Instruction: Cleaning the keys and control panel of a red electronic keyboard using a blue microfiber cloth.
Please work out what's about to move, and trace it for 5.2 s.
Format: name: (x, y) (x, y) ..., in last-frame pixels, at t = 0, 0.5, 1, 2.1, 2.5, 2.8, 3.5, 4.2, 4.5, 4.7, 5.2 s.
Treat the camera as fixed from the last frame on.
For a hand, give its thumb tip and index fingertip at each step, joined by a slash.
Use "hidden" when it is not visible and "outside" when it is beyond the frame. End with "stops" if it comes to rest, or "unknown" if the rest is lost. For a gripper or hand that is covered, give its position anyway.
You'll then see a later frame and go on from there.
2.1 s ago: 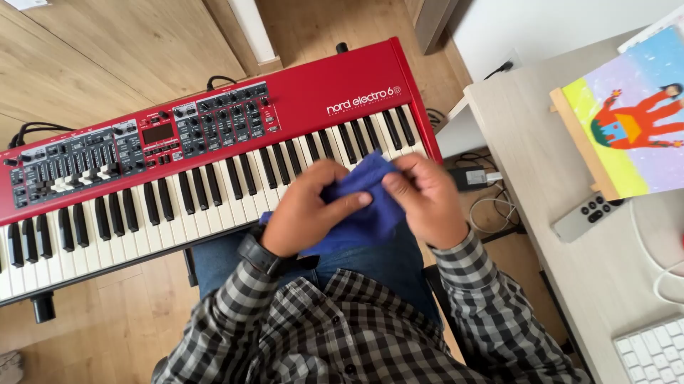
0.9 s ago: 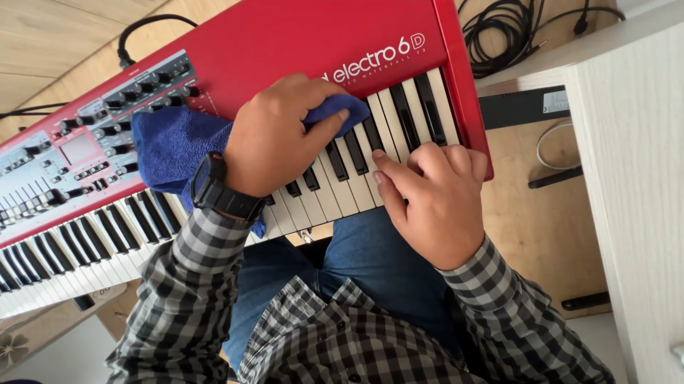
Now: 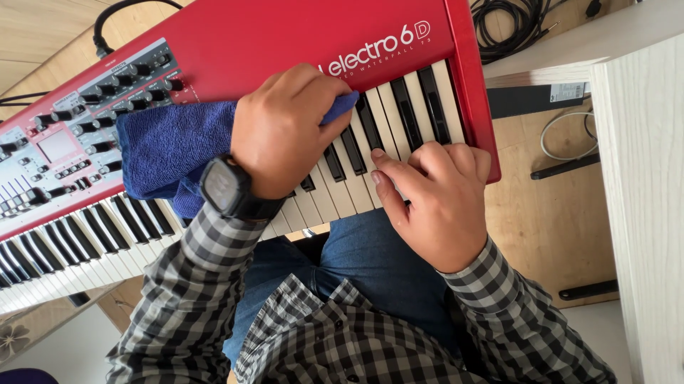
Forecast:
blue microfiber cloth: (184, 145) (192, 150) (200, 156) (202, 164) (198, 164) stops
left hand: (350, 103)/(339, 96) (362, 120)/(351, 107) (357, 99)/(348, 98) (358, 94)/(347, 101) (354, 95)/(345, 101) (352, 95)/(341, 103) (358, 91)/(346, 100) (355, 95)/(345, 101) (359, 91)/(348, 100) (359, 99)/(346, 98) (353, 96)/(339, 104)

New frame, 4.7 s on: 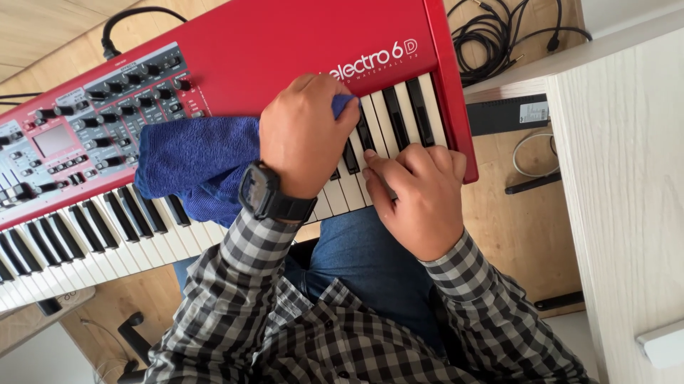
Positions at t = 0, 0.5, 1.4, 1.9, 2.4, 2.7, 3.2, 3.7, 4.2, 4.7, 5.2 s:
blue microfiber cloth: (203, 160) (201, 161) (202, 161) (203, 161) (209, 164) (219, 173) (219, 179) (222, 182) (218, 193) (218, 198) (224, 170)
left hand: (352, 105)/(341, 104) (348, 102)/(335, 109) (350, 101)/(337, 109) (350, 101)/(338, 108) (360, 108)/(353, 104) (357, 143)/(358, 149) (370, 157)/(362, 165) (373, 166)/(371, 164) (374, 169)/(369, 163) (364, 183)/(371, 173) (351, 128)/(354, 134)
right hand: (367, 165)/(371, 165) (367, 169)/(369, 159) (369, 169)/(368, 158) (367, 169)/(367, 157) (367, 166)/(370, 162) (371, 179)/(370, 174) (359, 217)/(357, 215) (415, 152)/(418, 155) (413, 153)/(414, 145) (435, 149)/(425, 156) (442, 150)/(431, 153)

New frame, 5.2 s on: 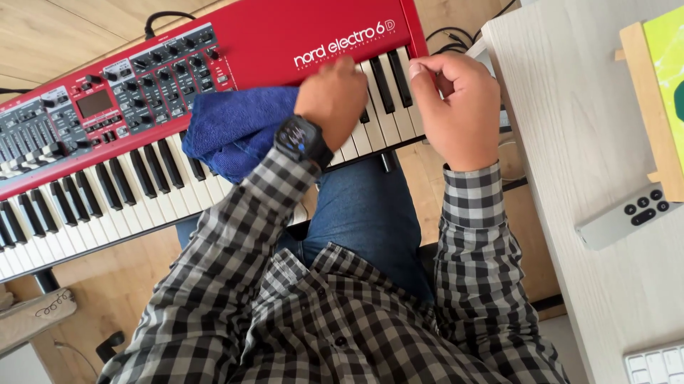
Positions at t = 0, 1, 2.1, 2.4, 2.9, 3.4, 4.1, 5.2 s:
blue microfiber cloth: (244, 126) (243, 137) (244, 141) (245, 148) (245, 198) (389, 203) (428, 100) (435, 105)
left hand: (349, 93)/(351, 100) (348, 106)/(353, 114) (342, 81)/(346, 90) (351, 102)/(353, 108) (365, 171)/(370, 155) (385, 187)/(386, 177) (380, 169)/(374, 134) (370, 162)/(374, 136)
right hand: (418, 67)/(410, 76) (412, 68)/(405, 72) (415, 68)/(408, 70) (405, 72)/(401, 72) (408, 108)/(398, 97) (489, 167)/(469, 164) (491, 19)/(510, 20) (358, 87)/(350, 69)

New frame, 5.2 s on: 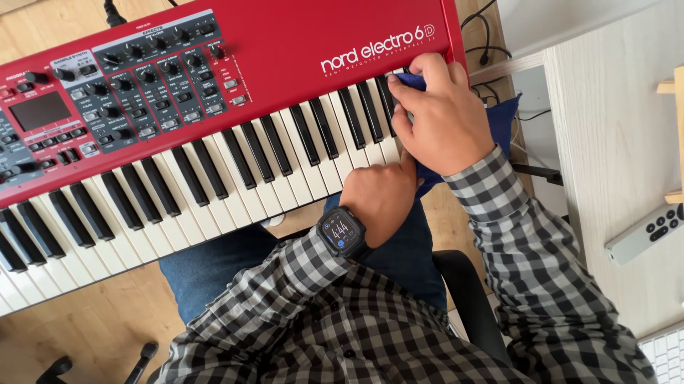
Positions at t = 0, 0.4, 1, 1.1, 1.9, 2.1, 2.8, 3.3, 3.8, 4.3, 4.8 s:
blue microfiber cloth: (494, 130) (497, 123) (493, 120) (493, 120) (494, 123) (495, 121) (494, 122) (492, 122) (488, 118) (482, 116) (487, 139)
left hand: (402, 179)/(405, 150) (391, 183)/(409, 144) (390, 181)/(409, 142) (391, 180)/(409, 143) (387, 185)/(408, 143) (389, 182)/(408, 144) (392, 182)/(409, 142) (392, 182)/(408, 142) (395, 189)/(406, 153) (394, 195)/(403, 156) (391, 198)/(403, 159)
right hand: (403, 103)/(395, 82) (398, 87)/(391, 77) (394, 82)/(393, 76) (398, 82)/(391, 76) (391, 84)/(388, 81) (391, 83)/(390, 81) (390, 80)/(397, 82) (388, 84)/(388, 78) (388, 91)/(391, 93) (389, 82)/(388, 77) (398, 117)/(402, 118)

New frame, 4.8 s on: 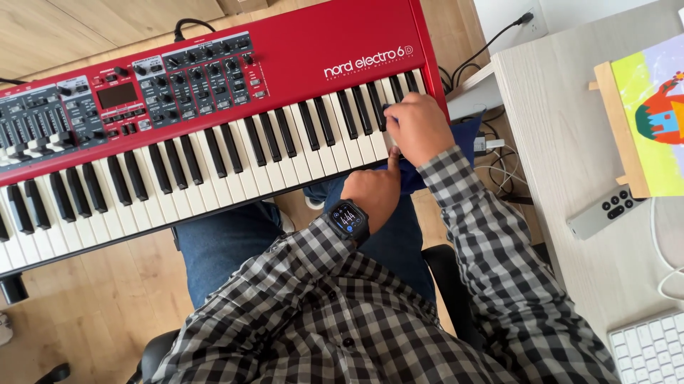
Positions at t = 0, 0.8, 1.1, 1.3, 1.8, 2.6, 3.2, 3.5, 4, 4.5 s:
blue microfiber cloth: (462, 137) (410, 182) (407, 183) (404, 180) (451, 165) (417, 219) (409, 220) (404, 214) (349, 140) (292, 127)
left hand: (381, 187)/(392, 154) (354, 224)/(365, 205) (341, 226)/(350, 212) (342, 227)/(351, 212) (335, 231)/(343, 213) (404, 205)/(403, 164) (397, 209)/(389, 197) (404, 212)/(389, 192) (360, 82)/(348, 69) (384, 91)/(388, 81)
right hand: (387, 118)/(391, 120) (389, 142)/(388, 140) (392, 151)/(392, 149) (391, 138)/(389, 136) (391, 146)/(392, 146) (411, 192)/(407, 184) (406, 206)/(404, 199) (416, 188)/(412, 179) (426, 123)/(427, 115) (435, 107)/(435, 107)

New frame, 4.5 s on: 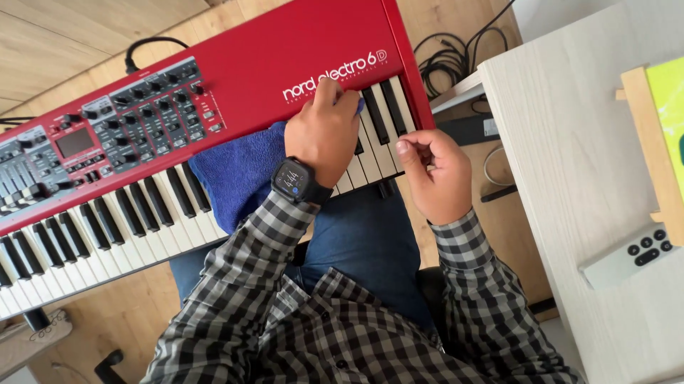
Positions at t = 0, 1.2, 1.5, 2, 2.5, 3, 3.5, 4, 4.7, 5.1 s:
left hand: (348, 112)/(351, 102) (355, 114)/(359, 100) (361, 117)/(357, 107) (358, 112)/(358, 104) (357, 105)/(355, 103) (356, 103)/(353, 103) (356, 103)/(351, 102) (355, 111)/(351, 117) (347, 106)/(345, 120) (359, 117)/(355, 125)
right hand: (401, 139)/(402, 137) (397, 139)/(397, 138) (380, 148)/(379, 144) (375, 160)/(379, 154) stops

